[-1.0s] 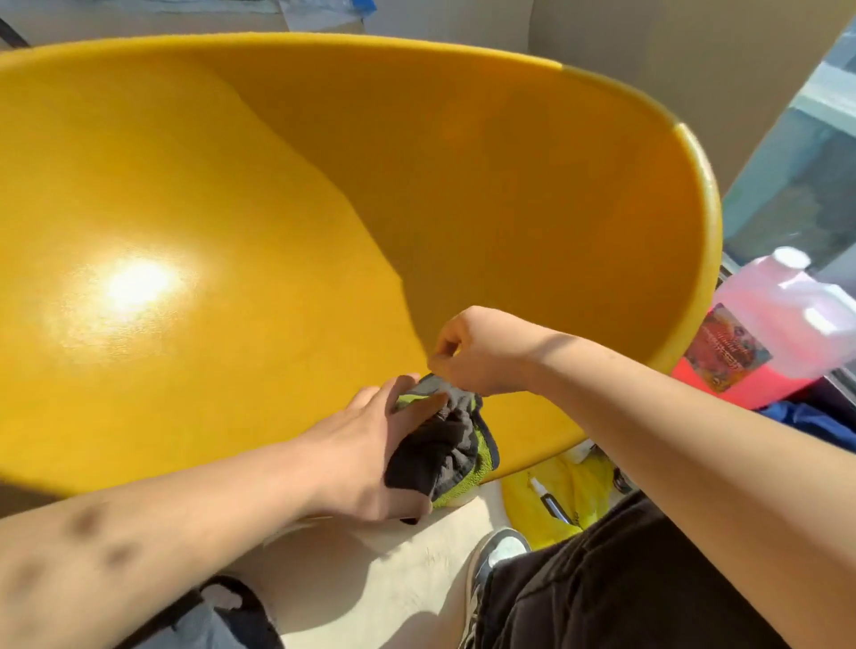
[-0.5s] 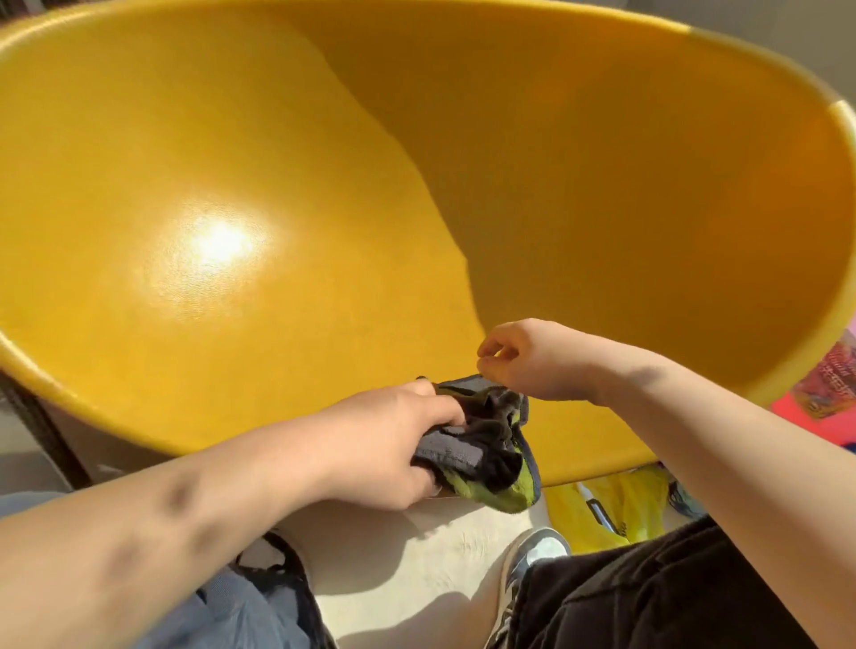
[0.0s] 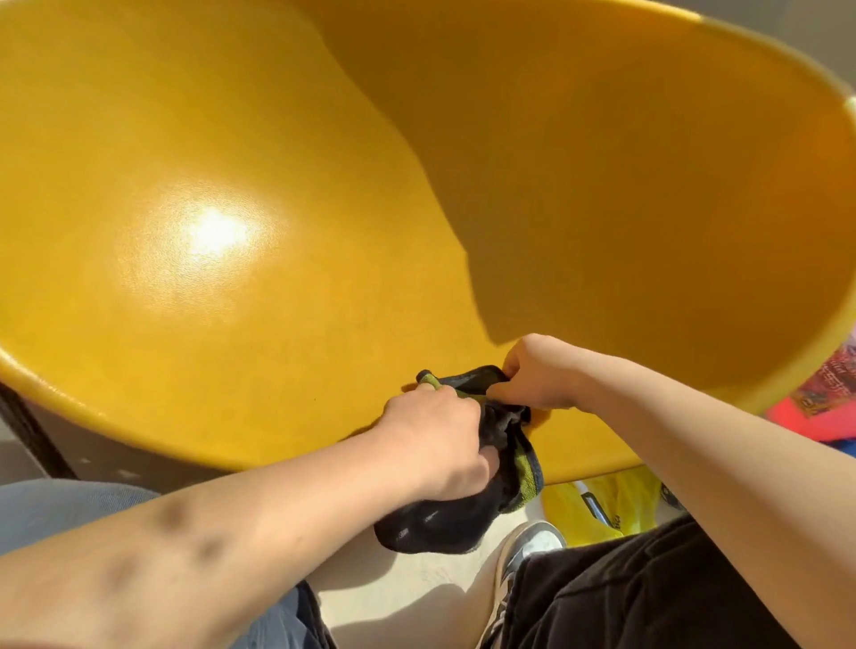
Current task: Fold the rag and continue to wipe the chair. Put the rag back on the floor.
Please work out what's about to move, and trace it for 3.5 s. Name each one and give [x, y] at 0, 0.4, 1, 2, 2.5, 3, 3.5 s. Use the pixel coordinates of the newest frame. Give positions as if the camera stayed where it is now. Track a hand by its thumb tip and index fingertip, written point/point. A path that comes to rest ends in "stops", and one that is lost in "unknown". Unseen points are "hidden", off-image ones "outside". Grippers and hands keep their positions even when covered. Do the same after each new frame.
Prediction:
dark gray and green rag: [468, 475] [456, 484] [452, 419] [394, 399] [394, 371] [392, 374] [155, 346]
left hand: [496, 440]/[457, 434] [480, 425]/[454, 435] [389, 334]/[380, 344] [374, 426]/[325, 436] [345, 355]/[340, 316] [349, 363]/[344, 357] [136, 262]/[154, 270]
right hand: [496, 390]/[510, 388] [484, 429]/[454, 420] [461, 257]/[482, 298] [512, 449]/[502, 454] [452, 346]/[462, 327] [433, 352]/[455, 352] [127, 269]/[169, 282]

